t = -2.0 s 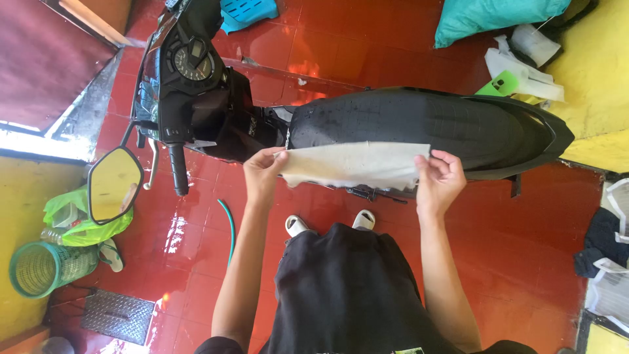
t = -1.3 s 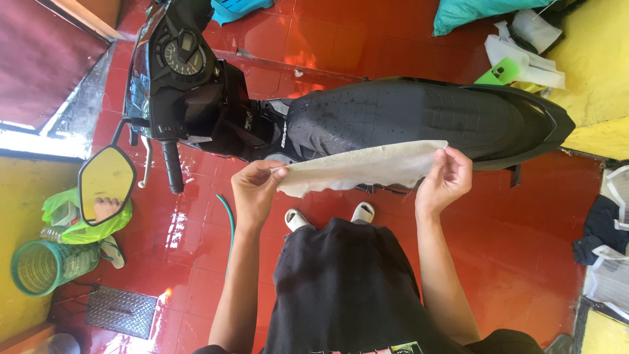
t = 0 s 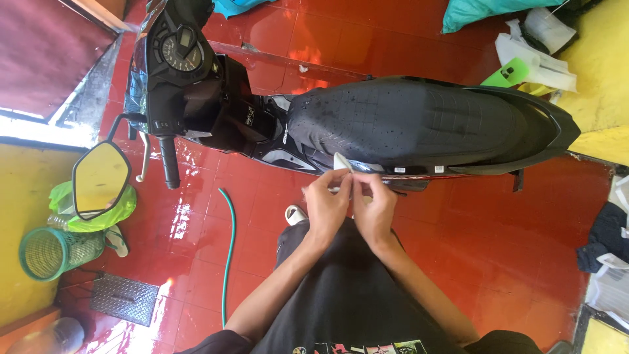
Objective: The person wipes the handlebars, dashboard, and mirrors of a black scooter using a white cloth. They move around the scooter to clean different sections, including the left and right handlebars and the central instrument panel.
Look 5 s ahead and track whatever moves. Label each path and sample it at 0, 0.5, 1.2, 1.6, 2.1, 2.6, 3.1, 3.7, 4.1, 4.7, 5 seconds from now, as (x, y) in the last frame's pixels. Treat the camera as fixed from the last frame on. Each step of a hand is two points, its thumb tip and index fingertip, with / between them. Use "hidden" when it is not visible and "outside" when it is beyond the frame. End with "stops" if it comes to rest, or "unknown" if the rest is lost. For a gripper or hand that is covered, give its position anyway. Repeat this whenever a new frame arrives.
white cloth: (342, 165) (362, 157) (328, 210) (301, 183) (257, 56) (178, 49) (192, 51) (240, 43) (183, 41) (188, 81) (196, 80)
black scooter: (313, 120) (313, 120) (313, 120) (278, 144) (235, 130) (230, 135) (207, 120) (239, 131) (240, 117) (258, 110) (267, 97)
left hand: (351, 177)/(349, 172) (339, 168)/(343, 160) (303, 194)/(307, 191) (256, 186)/(246, 181) (225, 188)/(217, 179) (248, 214)/(240, 202) (205, 203)/(202, 202) (205, 205)/(192, 219) (219, 187)/(217, 200) (229, 179)/(225, 191) (232, 179)/(208, 191)
right hand: (354, 176)/(350, 176) (348, 199)/(358, 171) (327, 206)/(335, 207) (311, 173)/(310, 175) (252, 58)/(256, 64) (176, 69)/(177, 42) (190, 72)/(188, 40) (230, 26)/(233, 36) (157, 74)/(160, 62) (198, 121)/(185, 113) (203, 121)/(191, 112)

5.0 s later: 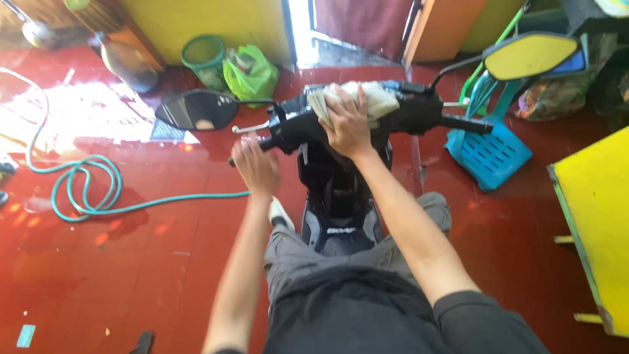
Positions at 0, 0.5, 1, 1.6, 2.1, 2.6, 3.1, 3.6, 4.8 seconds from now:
white cloth: (354, 103) (348, 95) (349, 115) (346, 112) (335, 124) (373, 209) (357, 100) (336, 105) (430, 151)
black scooter: (342, 180) (335, 131) (341, 126) (340, 115) (336, 160) (338, 171) (332, 156) (335, 154) (346, 144)
left hand: (273, 154)/(252, 135) (358, 267)/(358, 267) (365, 253)/(363, 257) (360, 237)/(358, 239) (361, 262)/(355, 259) (275, 149)/(285, 152) (289, 112)/(293, 106) (283, 120)/(290, 110) (295, 107)/(299, 112)
right hand: (314, 118)/(322, 105) (309, 120)/(311, 105) (315, 141)/(320, 131) (317, 138)/(322, 131) (316, 157)/(317, 147) (403, 195)/(385, 194) (313, 103)/(325, 109) (304, 135)/(307, 125) (435, 154)/(426, 156)

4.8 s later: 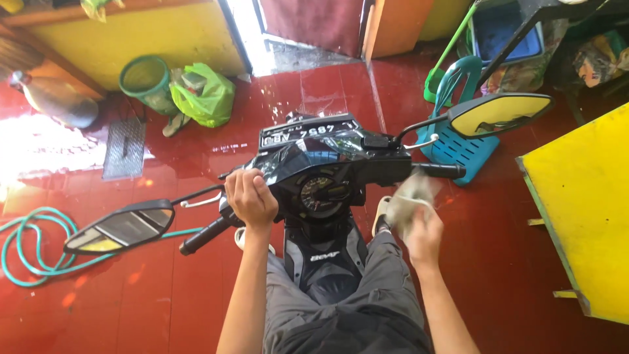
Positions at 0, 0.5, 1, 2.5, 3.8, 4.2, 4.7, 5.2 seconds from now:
white cloth: (411, 200) (400, 150) (361, 228) (342, 298) (321, 262) (322, 290) (314, 312) (329, 312)
black scooter: (320, 211) (316, 218) (310, 221) (312, 222) (320, 222) stops
left hand: (257, 179)/(262, 180) (258, 178)/(261, 182) (255, 179)/(259, 180) (254, 178)/(261, 180) (330, 277)/(320, 262) (328, 291)/(331, 278) (303, 287)/(308, 301) (328, 308)/(327, 294)
right hand: (417, 204)/(408, 205) (356, 150)/(365, 136) (375, 208)/(366, 207) (365, 279)/(354, 271) (325, 295)/(329, 264) (329, 334)/(316, 293) (337, 307)/(321, 286) (336, 318)/(341, 293)

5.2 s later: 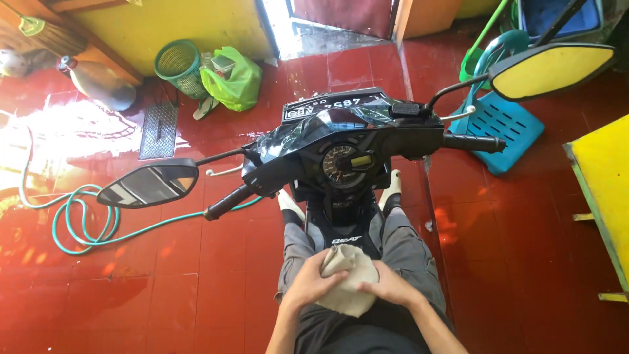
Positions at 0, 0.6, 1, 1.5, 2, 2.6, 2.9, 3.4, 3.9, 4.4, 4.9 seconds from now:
white cloth: (348, 279) (354, 256) (395, 134) (387, 214) (386, 152) (374, 220) (412, 182) (302, 173) (364, 226) (323, 152) (336, 199)
black scooter: (342, 192) (342, 192) (338, 186) (340, 177) (335, 178) (336, 195) (327, 198) (324, 185) (325, 184) (331, 181) (334, 186)
left hand: (346, 272)/(346, 260) (335, 212)/(333, 221) (292, 137)/(287, 130) (286, 133)/(285, 135) (289, 134)/(289, 137) (290, 148)/(285, 136) (223, 178)/(224, 174) (243, 174)/(246, 176) stops
right hand: (355, 286)/(361, 265) (350, 255)/(351, 250) (385, 151)/(394, 157) (388, 212)/(391, 200) (383, 179)/(382, 150) (367, 231)/(364, 223) (395, 196)/(402, 173) (302, 197)/(300, 165) (358, 217)/(356, 209) (327, 174)/(310, 149) (343, 208)/(327, 197)

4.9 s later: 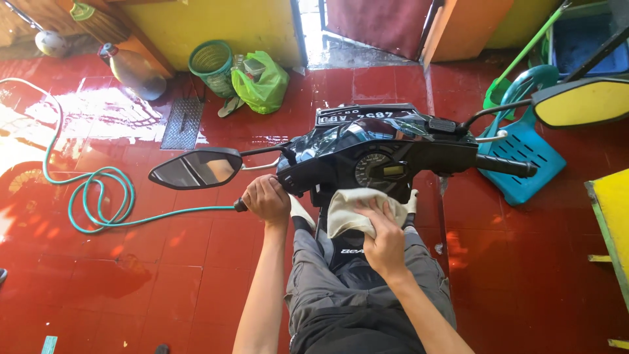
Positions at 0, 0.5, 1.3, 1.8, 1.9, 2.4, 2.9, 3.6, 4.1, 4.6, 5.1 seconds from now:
white cloth: (362, 212) (415, 224) (374, 208) (386, 243) (388, 232) (388, 243) (364, 214) (377, 239) (390, 220) (370, 243) (380, 280)
left hand: (271, 180)/(274, 181) (269, 179)/(272, 179) (272, 182)/(275, 182) (274, 183)/(275, 181) (273, 183)/(275, 181) (273, 186)/(275, 184) (274, 184)/(274, 180) (275, 185)/(276, 182) (273, 184)/(274, 181) (272, 185)/(272, 182) (350, 278)/(367, 277)
right hand: (368, 222)/(353, 210) (420, 216)/(412, 219) (364, 217)/(360, 209) (404, 226)/(400, 237) (401, 220)/(397, 222) (383, 234)/(383, 235) (367, 228)/(364, 207) (372, 224)/(375, 224) (385, 209)/(384, 205) (375, 231)/(369, 231) (393, 273)/(380, 264)

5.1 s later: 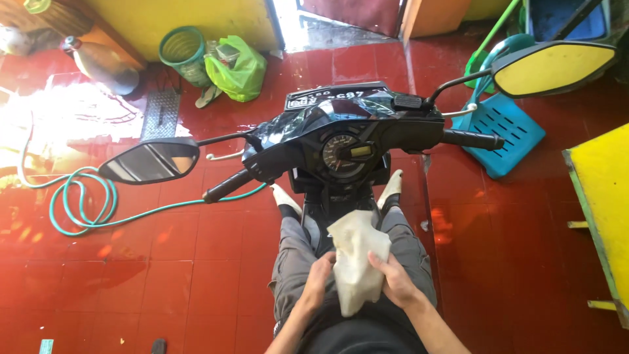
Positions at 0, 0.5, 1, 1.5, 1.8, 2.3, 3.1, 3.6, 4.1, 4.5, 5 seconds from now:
white cloth: (358, 260) (343, 270) (330, 253) (242, 122) (273, 116) (277, 119) (300, 228) (328, 196) (345, 205) (342, 218) (342, 246)
left hand: (326, 260)/(346, 257) (332, 256)/(354, 257) (308, 241)/(319, 230) (276, 143)/(252, 112) (302, 112)/(293, 111) (307, 114)/(293, 119) (276, 234)/(287, 227) (296, 176)/(310, 169) (325, 188)/(339, 184) (322, 204)/(338, 201) (341, 219)/(318, 235)
right hand: (369, 252)/(358, 244) (344, 254)/(338, 254) (358, 234)/(359, 218) (402, 122)/(404, 109) (374, 106)/(373, 83) (375, 110)/(372, 94) (375, 110)/(372, 102) (372, 110)/(369, 105) (369, 111)/(365, 106) (396, 187)/(391, 178) (364, 242)/(340, 234)

